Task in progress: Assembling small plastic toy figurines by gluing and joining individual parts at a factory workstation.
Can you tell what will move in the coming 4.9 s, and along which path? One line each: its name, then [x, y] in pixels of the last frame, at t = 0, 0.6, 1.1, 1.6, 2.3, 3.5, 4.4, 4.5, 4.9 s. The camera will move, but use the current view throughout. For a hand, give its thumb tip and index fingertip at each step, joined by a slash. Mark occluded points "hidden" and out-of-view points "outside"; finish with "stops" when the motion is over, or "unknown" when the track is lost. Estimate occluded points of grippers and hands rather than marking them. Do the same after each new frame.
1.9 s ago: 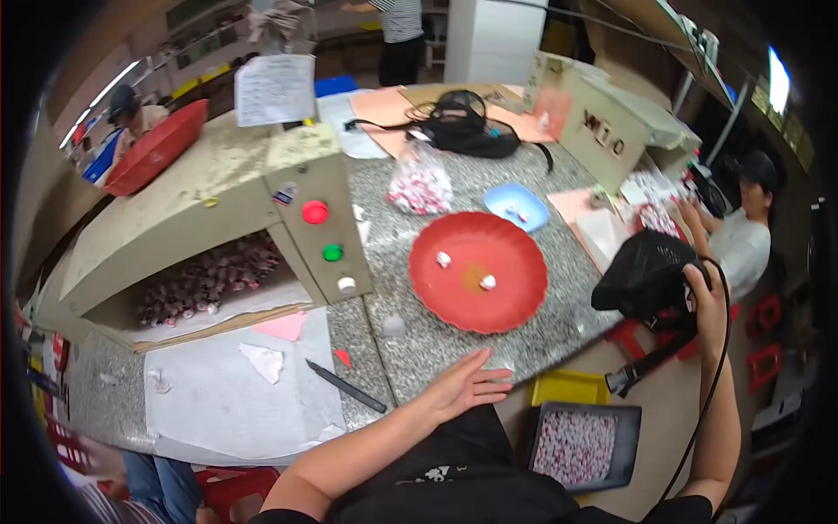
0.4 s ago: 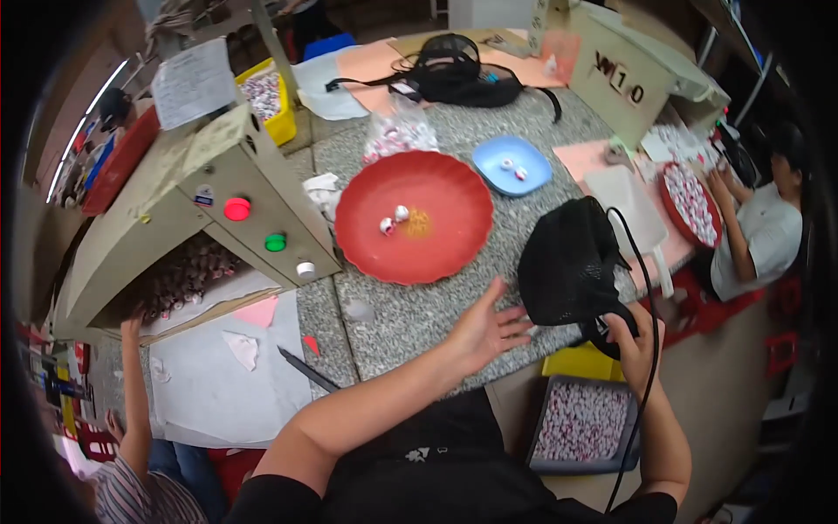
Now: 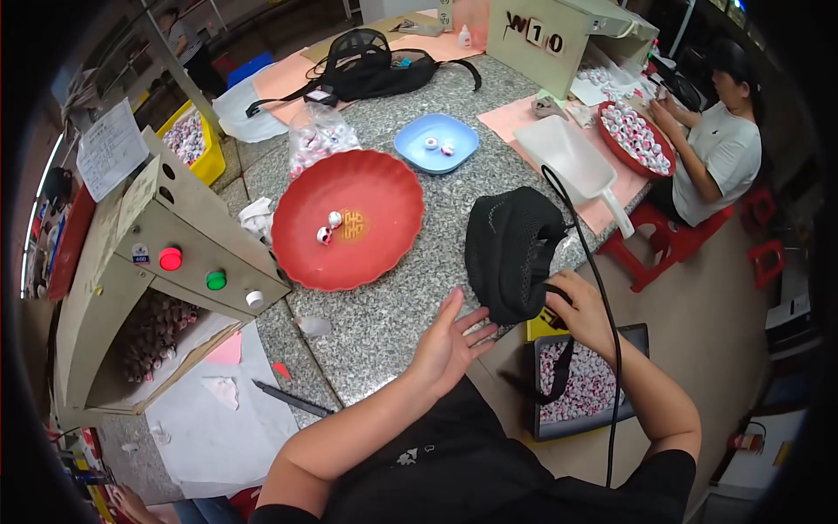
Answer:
black waist bag with cable: [511, 252] [478, 191] [472, 192] [467, 212] [451, 231] [490, 250] [501, 240] [506, 237] [499, 221]
left hand: [457, 293]/[464, 290] [413, 242]/[397, 225] [456, 277]/[455, 264] [460, 312]/[456, 301] [461, 308]/[456, 287] [434, 275]/[421, 257] [474, 241]/[452, 235] [479, 236]/[458, 227] [463, 188]/[437, 169]
right hand: [550, 291]/[551, 289] [525, 242]/[520, 227] [590, 221]/[575, 221] [531, 137]/[527, 135] [459, 334]/[463, 296] unknown

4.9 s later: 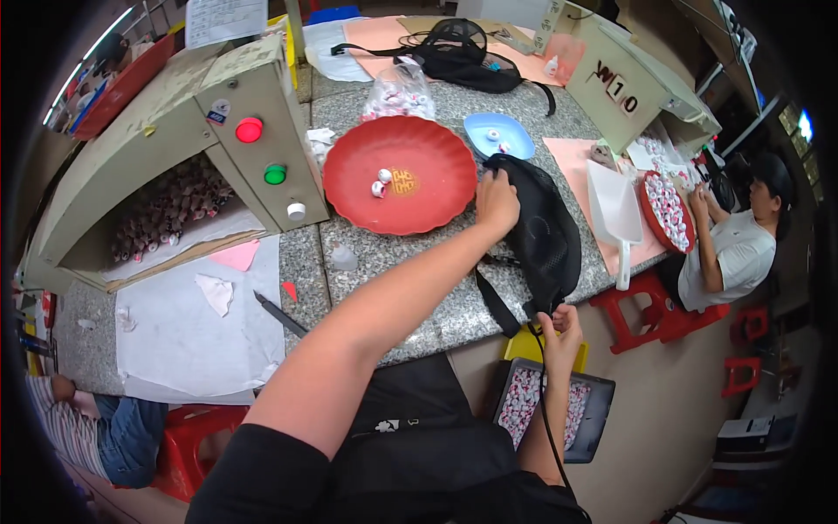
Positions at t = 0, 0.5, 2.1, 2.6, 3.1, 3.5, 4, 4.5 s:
black waist bag with cable: [540, 231] [520, 215] stops
left hand: [514, 193]/[497, 169] [442, 250]/[406, 221] [146, 473]/[131, 456] [102, 407]/[90, 403] unknown
right hand: [542, 316]/[555, 309] [461, 409]/[459, 398] [748, 396]/[766, 347] unknown

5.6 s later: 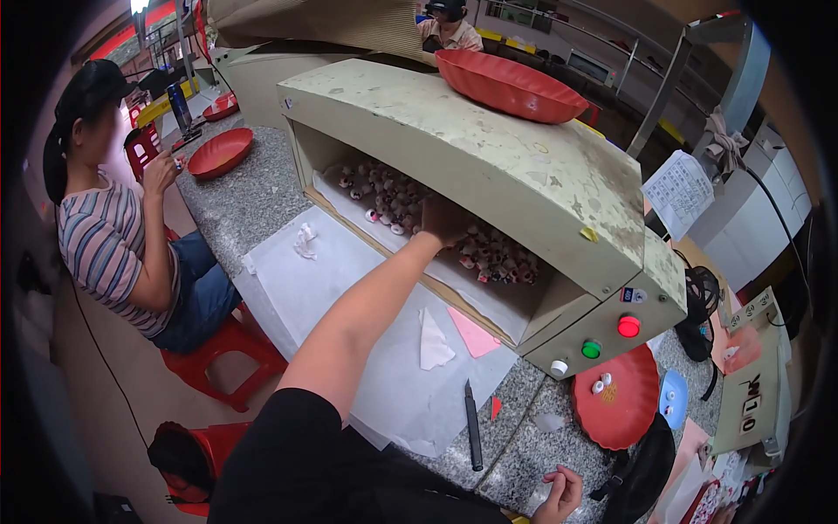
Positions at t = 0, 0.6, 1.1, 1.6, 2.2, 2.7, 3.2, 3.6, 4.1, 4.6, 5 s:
white cat figurine: hidden hidden hidden hidden hidden hidden hidden hidden [449, 236] [465, 418] [462, 421]
left hand: [462, 223]/[460, 205] [434, 196]/[430, 183] [478, 228]/[478, 215] [425, 200]/[423, 189] [505, 234]/[509, 220] [397, 189]/[396, 177] [475, 205]/[476, 189] [525, 254]/[529, 241] [462, 238]/[463, 232] [462, 420]/[470, 405] [457, 432]/[462, 404]
right hand: [560, 477]/[557, 471] [560, 470]/[558, 465] [559, 469]/[560, 462] [562, 468]/[562, 460] [561, 464]/[560, 460] [563, 461]/[561, 456] [562, 461]/[559, 458] [560, 460]/[558, 456] [560, 458]/[568, 449] [537, 431]/[576, 408] [527, 423]/[565, 406]

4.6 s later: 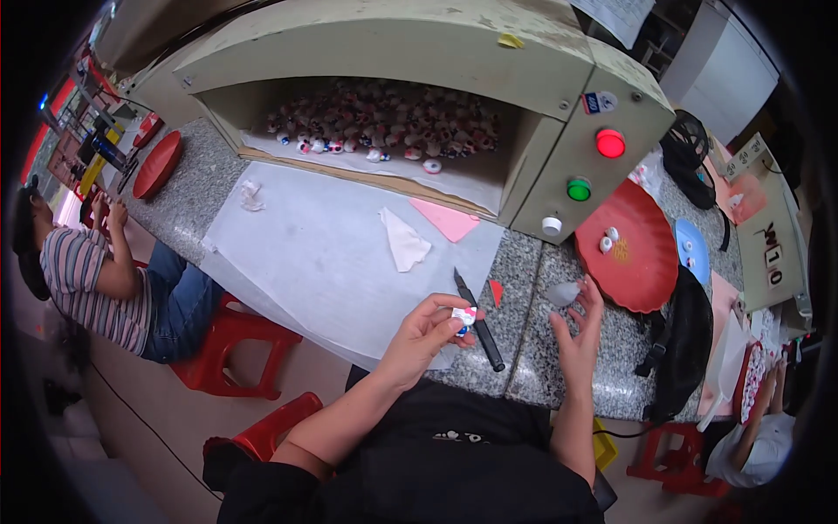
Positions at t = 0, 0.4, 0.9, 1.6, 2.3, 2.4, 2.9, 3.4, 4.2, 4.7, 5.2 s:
white cat figurine: [463, 320] [464, 325] [457, 323] [482, 337] [489, 348] [490, 349] stops
small translucent glue bottle: [564, 293] [564, 293] [566, 296] [604, 359] [562, 400] [558, 402] [550, 403] [548, 404] [552, 403] [549, 406] [546, 407]
left hand: [460, 323]/[465, 303] [462, 339]/[458, 306] [454, 336]/[453, 303] [479, 354]/[480, 318] [482, 370]/[484, 331] [483, 371]/[485, 328] [484, 370]/[486, 329] [483, 369]/[485, 330] [483, 372]/[485, 333] [483, 374]/[485, 338] [489, 376]/[493, 337]
right hand: [554, 317]/[590, 280] [541, 310]/[577, 279] [543, 308]/[577, 280] [596, 369]/[614, 351] [538, 418]/[580, 394] [530, 421]/[574, 397] [518, 417]/[567, 398] [515, 417]/[565, 399] [518, 416]/[568, 398] [514, 419]/[565, 400] [510, 420]/[561, 401]

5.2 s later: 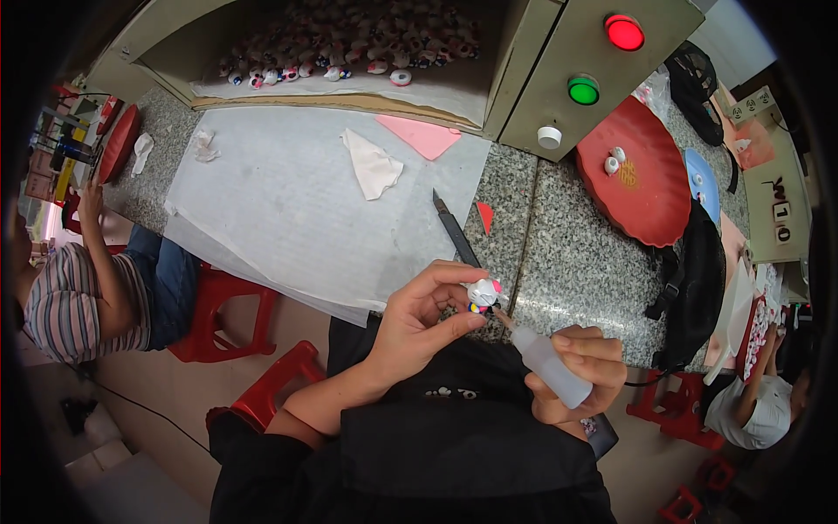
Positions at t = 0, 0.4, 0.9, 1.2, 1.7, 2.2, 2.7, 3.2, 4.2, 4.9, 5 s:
white cat figurine: [482, 295] [479, 293] [480, 290] [473, 280] [485, 279] [523, 296] [546, 310] [547, 313] [540, 306] [534, 297] [566, 316]
small translucent glue bottle: [551, 367] [552, 368] [556, 355] [604, 316] [607, 291] [646, 393] [615, 391] [610, 390] [620, 384] [592, 232] [609, 243]
left hand: [480, 322]/[483, 272] [478, 318]/[481, 271] [473, 313]/[477, 271] [467, 301]/[469, 259] [468, 298]/[482, 254] [509, 324]/[520, 276] [538, 330]/[547, 285] [538, 330]/[546, 289] [531, 322]/[542, 281] [535, 319]/[536, 270] [562, 334]/[566, 284]
right hand: [507, 378]/[570, 359] [509, 379]/[569, 361] [518, 367]/[574, 348] [589, 326]/[620, 305] [600, 297]/[620, 278] [644, 395]/[672, 379] [568, 394]/[629, 384] [564, 393]/[622, 383] [583, 382]/[636, 374] [578, 239]/[602, 221] [595, 255]/[621, 237]

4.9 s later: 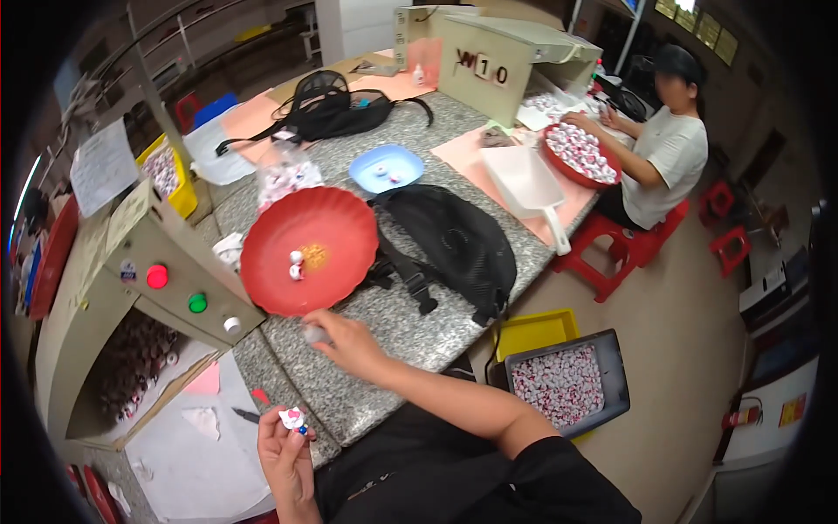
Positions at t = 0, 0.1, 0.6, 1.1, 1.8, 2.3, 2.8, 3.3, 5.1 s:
white cat figurine: [293, 421] [318, 412] [433, 290] [469, 194] [455, 189] [451, 184] [455, 206] [410, 323] [262, 482]
tiny pink toy part: hidden hidden hidden hidden hidden hidden [542, 99] [479, 173] [268, 488]
left hand: [302, 432]/[283, 406] [321, 426]/[300, 397] [437, 301]/[413, 277] [473, 196]/[455, 190] [461, 181]/[443, 193] [457, 178]/[439, 184] [456, 207]/[438, 202] [409, 339]/[400, 309] [271, 492]/[249, 471]
right hand: [318, 343]/[314, 319] [328, 344]/[323, 318] [564, 158]/[560, 155] [577, 127]/[582, 120] [584, 123]/[586, 125] [583, 116]/[583, 116] [545, 101]/[541, 99] [487, 171]/[480, 160] [275, 489]/[268, 480]

